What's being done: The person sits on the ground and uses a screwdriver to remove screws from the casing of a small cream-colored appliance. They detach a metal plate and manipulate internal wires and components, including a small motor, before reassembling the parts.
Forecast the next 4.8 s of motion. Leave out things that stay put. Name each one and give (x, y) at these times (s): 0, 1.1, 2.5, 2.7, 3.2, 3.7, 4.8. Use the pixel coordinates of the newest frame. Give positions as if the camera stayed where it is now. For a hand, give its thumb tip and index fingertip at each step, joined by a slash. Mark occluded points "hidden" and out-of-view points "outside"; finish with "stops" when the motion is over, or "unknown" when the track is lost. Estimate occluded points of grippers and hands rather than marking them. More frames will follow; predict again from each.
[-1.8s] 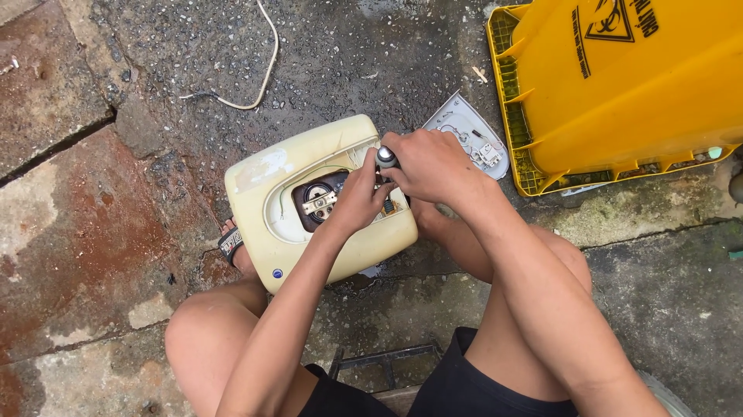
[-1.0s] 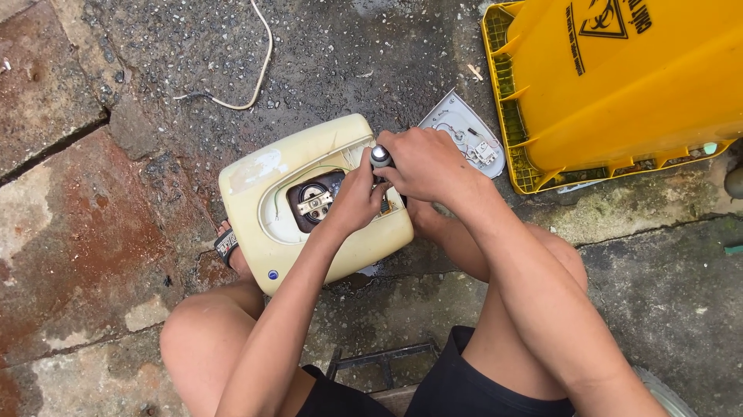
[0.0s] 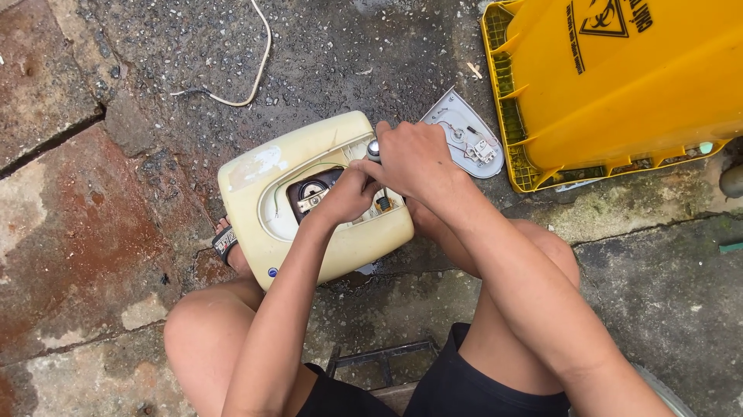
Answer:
screwdriver with grey and blue handle: (375, 153) (367, 176) stops
left hand: (383, 182)/(387, 170) (376, 186)/(376, 181) (384, 189)/(365, 201) (393, 182)/(380, 179) stops
right hand: (361, 162)/(389, 142) (378, 182)/(381, 183) (368, 189)/(357, 176) (374, 178)/(373, 156) (382, 182)/(371, 158) (383, 169)/(377, 166) (376, 176)/(375, 170)

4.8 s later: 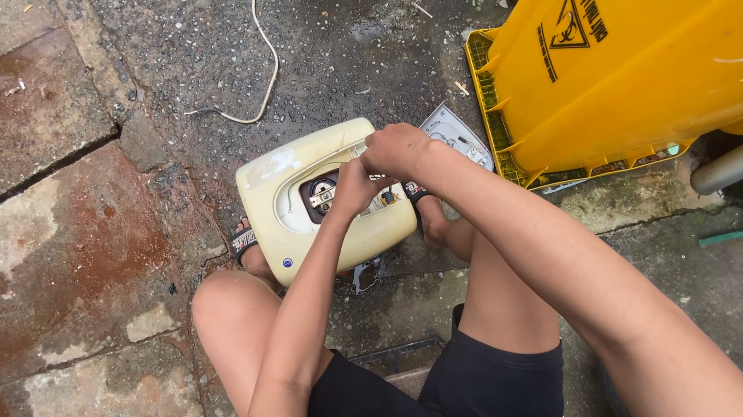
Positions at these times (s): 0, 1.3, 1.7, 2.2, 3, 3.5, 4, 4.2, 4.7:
left hand: (391, 178)/(384, 174) (400, 176)/(396, 160) (394, 175)/(390, 156) (389, 177)/(390, 160) (394, 175)/(390, 162) (401, 175)/(395, 165) (400, 170)/(393, 169) stops
right hand: (383, 166)/(381, 162) (389, 171)/(379, 149) (388, 160)/(378, 146) (380, 163)/(376, 154) (383, 154)/(377, 145) (378, 157)/(387, 142) (390, 157)/(384, 143) (389, 154)/(383, 149) (387, 150)/(388, 138)

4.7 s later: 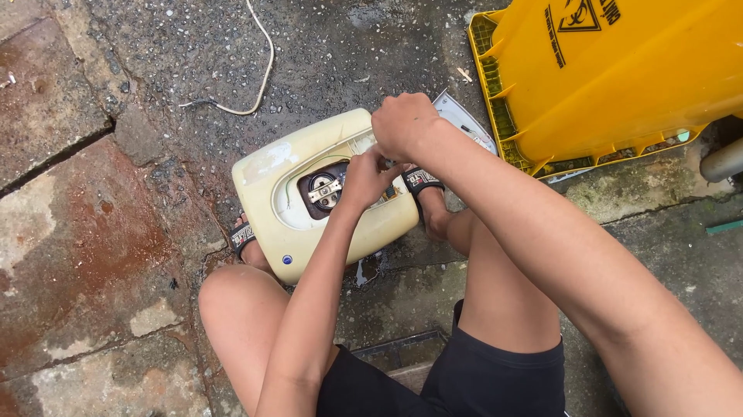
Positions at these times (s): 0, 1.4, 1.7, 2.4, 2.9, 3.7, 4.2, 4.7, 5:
screwdriver with grey and blue handle: (387, 156) (307, 119) (244, 128) (184, 147) (226, 140) (126, 183) (139, 161) (207, 154) (202, 142)
small black cable clamp: hidden (380, 155) (356, 131) (323, 123) (322, 122) hidden hidden hidden hidden
left hand: (405, 165)/(391, 166) (337, 113)/(343, 127) (265, 110)/(287, 120) (207, 133)/(215, 134) (259, 135)/(263, 126) (150, 167)/(157, 157) (165, 148)/(173, 140) (223, 144)/(237, 140) (217, 130)/(232, 127)
right hand: (386, 143)/(387, 130) (395, 166)/(385, 132) (349, 145)/(341, 126) (306, 135)/(303, 121) (302, 137)/(298, 119) (298, 222)/(299, 219) (320, 181)/(320, 176) (457, 174)/(456, 176) (453, 138)/(455, 138)

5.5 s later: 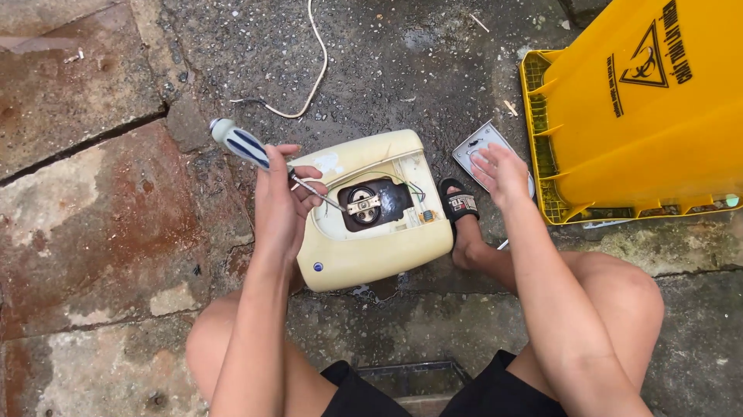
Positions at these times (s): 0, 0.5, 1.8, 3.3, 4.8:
screwdriver with grey and blue handle: (265, 160) (301, 187) (486, 269) (508, 247) hidden
silver combination wrench: hidden hidden (490, 249) hidden (514, 241)
left hand: (264, 147)/(295, 149) (322, 192)/(316, 188) (378, 247)/(356, 214) (381, 241)/(368, 220) (382, 245)/(368, 219)
right hand: (493, 148)/(492, 145) (427, 160)/(419, 149) (478, 278)/(482, 271) (522, 242)/(513, 238) (498, 247)/(509, 257)

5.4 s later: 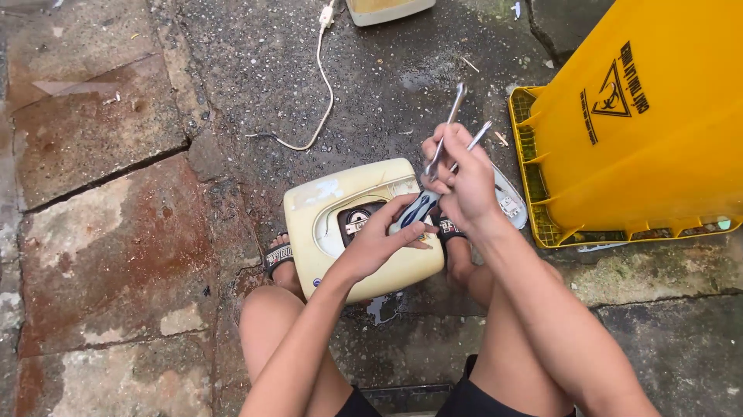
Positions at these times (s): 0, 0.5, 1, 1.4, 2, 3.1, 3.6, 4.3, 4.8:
screwdriver with grey and blue handle: (423, 205) (337, 211) (341, 209) (358, 204) (377, 205) (485, 252) (485, 252) hidden hidden
silver combination wrench: (447, 130) (383, 184) (403, 178) (411, 169) (391, 192) (529, 254) (441, 141) (353, 179) (364, 207)
silver combination wrench: (470, 146) (389, 189) (402, 186) (410, 176) (399, 198) (525, 258) (440, 160) (309, 224) (310, 234)
left hand: (429, 225)/(430, 199) (331, 220)/(332, 214) (331, 218)/(333, 213) (350, 218)/(345, 204) (358, 192)/(363, 187) (358, 213)/(354, 201) (376, 207)/(378, 201) (281, 200)/(297, 204) (291, 207)/(306, 210)
right hand: (448, 127)/(436, 134) (392, 196)/(390, 195) (399, 199)/(386, 198) (385, 170)/(377, 173) (366, 222)/(373, 202) (519, 251)/(511, 258) (451, 160)/(430, 173) (356, 194)/(348, 197) (360, 212)/(356, 213)

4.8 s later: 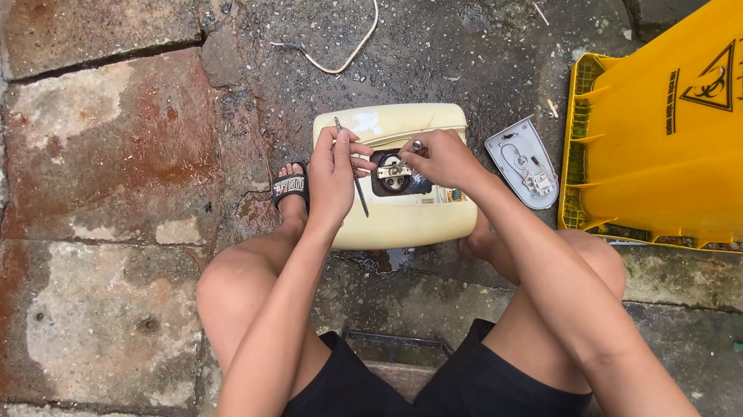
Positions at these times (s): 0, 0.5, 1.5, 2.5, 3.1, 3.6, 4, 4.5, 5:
silver combination wrench: (353, 169) (347, 168) (346, 170) (341, 167) (392, 152) (373, 112) (402, 106) (399, 126) (400, 133)
left hand: (341, 133)/(355, 141) (334, 132)/(350, 140) (334, 135)/(349, 143) (334, 135)/(350, 140) (386, 156)/(393, 154) (407, 140)/(403, 146) (409, 143)/(421, 150) (409, 143)/(404, 147) (411, 158)/(406, 147)
right hand: (409, 156)/(404, 156) (401, 156)/(397, 160) (418, 147)/(417, 152) (412, 147)/(414, 155) (412, 163)/(409, 158) (410, 168)/(407, 161) (408, 172)/(411, 168) (407, 172)/(408, 168) (432, 166)/(391, 95)

